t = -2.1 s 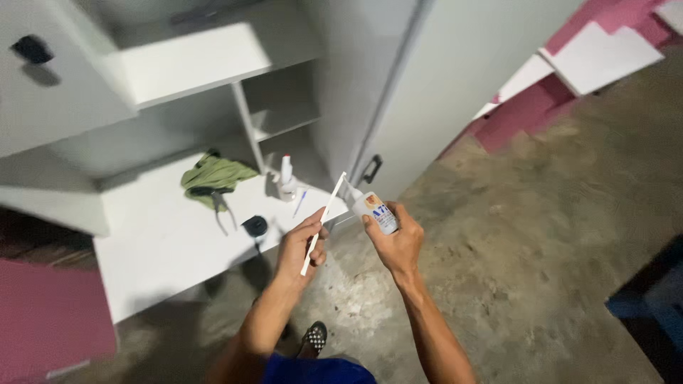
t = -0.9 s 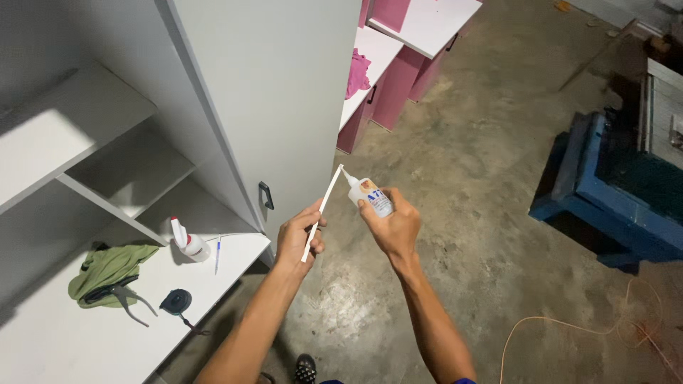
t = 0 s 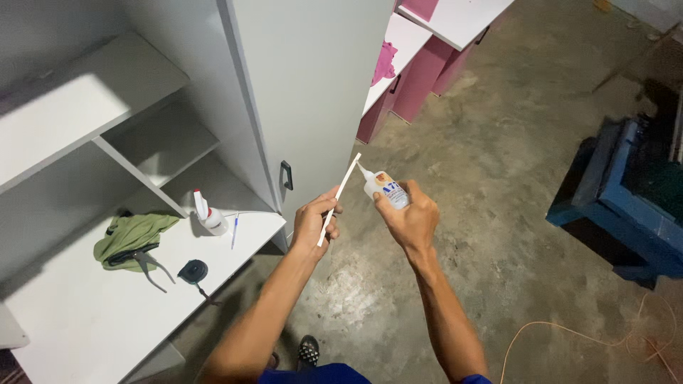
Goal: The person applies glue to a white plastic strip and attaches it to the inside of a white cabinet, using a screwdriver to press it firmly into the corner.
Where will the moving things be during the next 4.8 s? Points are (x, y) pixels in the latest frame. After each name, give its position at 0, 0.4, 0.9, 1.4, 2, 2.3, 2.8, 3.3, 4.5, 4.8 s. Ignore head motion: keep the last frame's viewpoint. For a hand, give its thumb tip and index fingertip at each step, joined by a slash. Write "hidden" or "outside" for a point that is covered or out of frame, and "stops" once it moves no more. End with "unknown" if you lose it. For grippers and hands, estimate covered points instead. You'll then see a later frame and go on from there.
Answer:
white plastic strip: (337, 198) (336, 203) (336, 205) (302, 223) (240, 218) (227, 200) (218, 178) (203, 162) (332, 143) (353, 151)
white glue bottle: (386, 189) (387, 190) (388, 192) (359, 202) (226, 226) (221, 229) (215, 233) (210, 237) stops
left hand: (336, 206)/(338, 193) (334, 211)/(338, 199) (333, 213)/(336, 201) (302, 234)/(306, 221) (240, 230)/(242, 211) (227, 213)/(229, 191) (219, 189)/(217, 168) (200, 172)/(203, 153) (339, 168)/(342, 148) (362, 176)/(364, 154)
right hand: (377, 196)/(398, 194) (377, 197)/(397, 195) (379, 201)/(399, 197) (358, 216)/(367, 205) (240, 269)/(251, 248) (234, 290)/(245, 273) unknown

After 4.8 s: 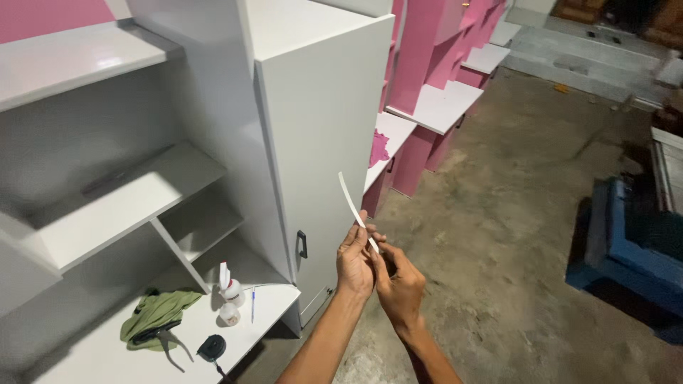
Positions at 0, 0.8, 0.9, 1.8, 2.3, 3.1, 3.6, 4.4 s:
white plastic strip: (354, 213) (266, 231) (243, 231) (195, 157) (197, 155) (203, 154) (197, 150) (202, 154)
purple-handled screwdriver: (118, 177) (118, 177) (118, 177) (108, 183) (91, 188) stops
left hand: (363, 234)/(364, 218) (253, 264)/(254, 248) (207, 274)/(210, 258) (100, 191)/(85, 184) (168, 153)/(168, 147) (182, 158)/(182, 151) (183, 153)/(187, 147) (183, 156)/(192, 144)
right hand: (375, 258)/(379, 250) (306, 264)/(304, 258) (287, 257)/(284, 254) (224, 184)/(221, 182) (219, 176)/(217, 183) (220, 166)/(216, 180) (216, 168)/(208, 178) (215, 162)/(205, 170)

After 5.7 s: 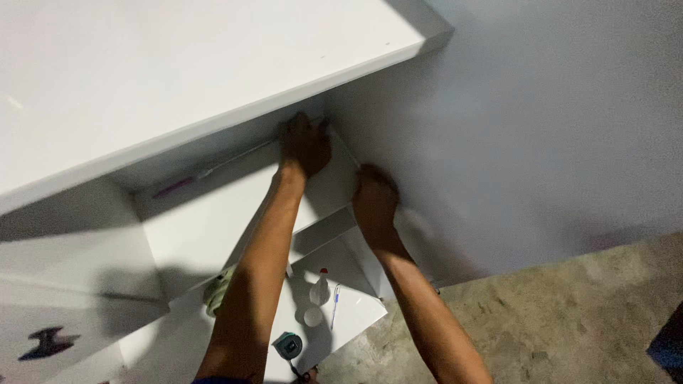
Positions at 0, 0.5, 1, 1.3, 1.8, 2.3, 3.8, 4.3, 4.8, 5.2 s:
left hand: (328, 138)/(329, 121) (347, 147)/(330, 121) (345, 148)/(329, 123) (336, 134)/(332, 127) (336, 134)/(330, 121) (347, 145)/(336, 123) (358, 165)/(337, 125) (363, 165)/(339, 124) (361, 164)/(340, 126) (363, 165)/(344, 129)
right hand: (364, 175)/(362, 190) (362, 182)/(363, 184) (365, 188)/(364, 171) (364, 194)/(365, 172) (353, 198)/(361, 169) (349, 199)/(362, 172) (327, 221)/(346, 184) (335, 221)/(348, 187) (349, 235)/(351, 189) (352, 236)/(353, 189)

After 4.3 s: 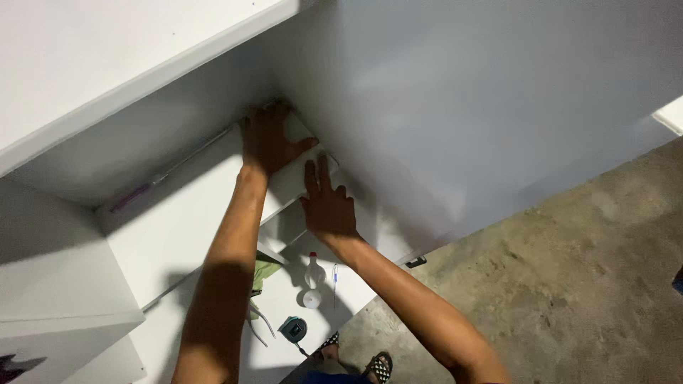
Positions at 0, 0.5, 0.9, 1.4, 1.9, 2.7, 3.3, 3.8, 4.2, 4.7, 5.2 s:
white plastic strip: (311, 131) (309, 131) (305, 131) (313, 143) (318, 146) (318, 145) (305, 131) (305, 125) (299, 117) (289, 97) (301, 132)
left hand: (323, 142)/(291, 102) (320, 142)/(293, 104) (321, 142)/(296, 107) (335, 170)/(324, 143) (334, 171)/(316, 149) (332, 159)/(315, 139) (302, 137)/(285, 102) (303, 133)/(287, 102) (298, 128)/(291, 115) (287, 125)/(288, 111) (246, 110)/(255, 107)
right hand: (305, 205)/(311, 168) (322, 216)/(317, 169) (325, 218)/(317, 169) (324, 225)/(330, 192) (333, 230)/(339, 198) (336, 157)/(327, 158) (325, 161)/(323, 175) (327, 149)/(315, 150) (305, 133)/(298, 151) (312, 95)/(305, 119) (325, 159)/(315, 167)

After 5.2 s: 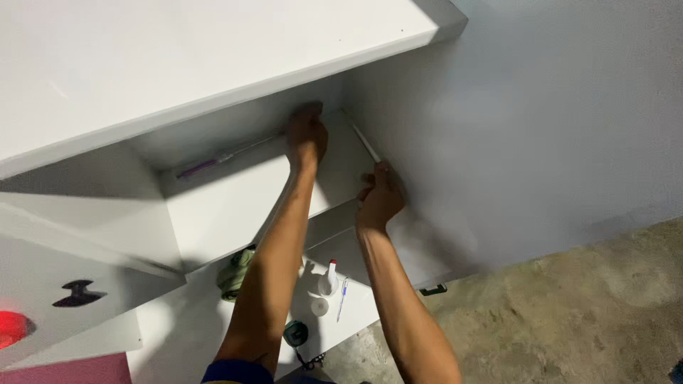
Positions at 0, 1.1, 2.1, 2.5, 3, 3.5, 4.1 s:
left hand: (316, 113)/(322, 112) (358, 138)/(353, 135) (356, 138)/(347, 145) (357, 137)/(347, 143) (362, 147)/(354, 137) (371, 160)/(354, 133) (382, 179)/(356, 132)
right hand: (380, 170)/(369, 175) (379, 201)/(385, 190) (367, 217)/(383, 179) (364, 229)/(382, 181) (363, 232)/(381, 183) (362, 230)/(388, 192) (363, 227)/(386, 187)

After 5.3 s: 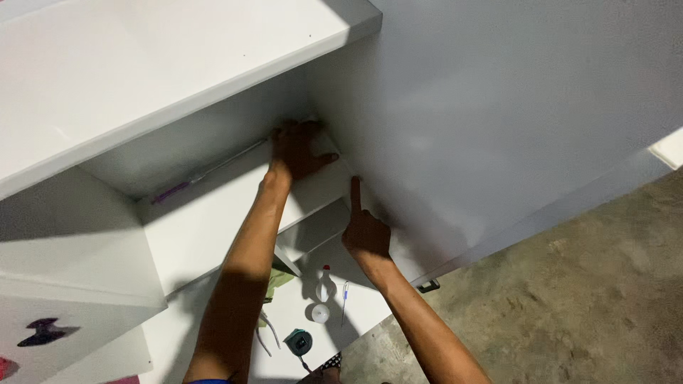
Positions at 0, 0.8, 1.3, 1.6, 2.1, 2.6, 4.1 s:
left hand: (339, 156)/(325, 126) (309, 146)/(320, 125) (309, 139)/(319, 124) (309, 139)/(321, 126) (316, 152)/(329, 138) (315, 159)/(330, 143) (359, 187)/(329, 146)
right hand: (354, 231)/(359, 185) (357, 230)/(359, 185) (357, 231)/(357, 185) (359, 233)/(357, 187) (357, 231)/(356, 185) (358, 232)/(356, 186) (341, 284)/(346, 266)

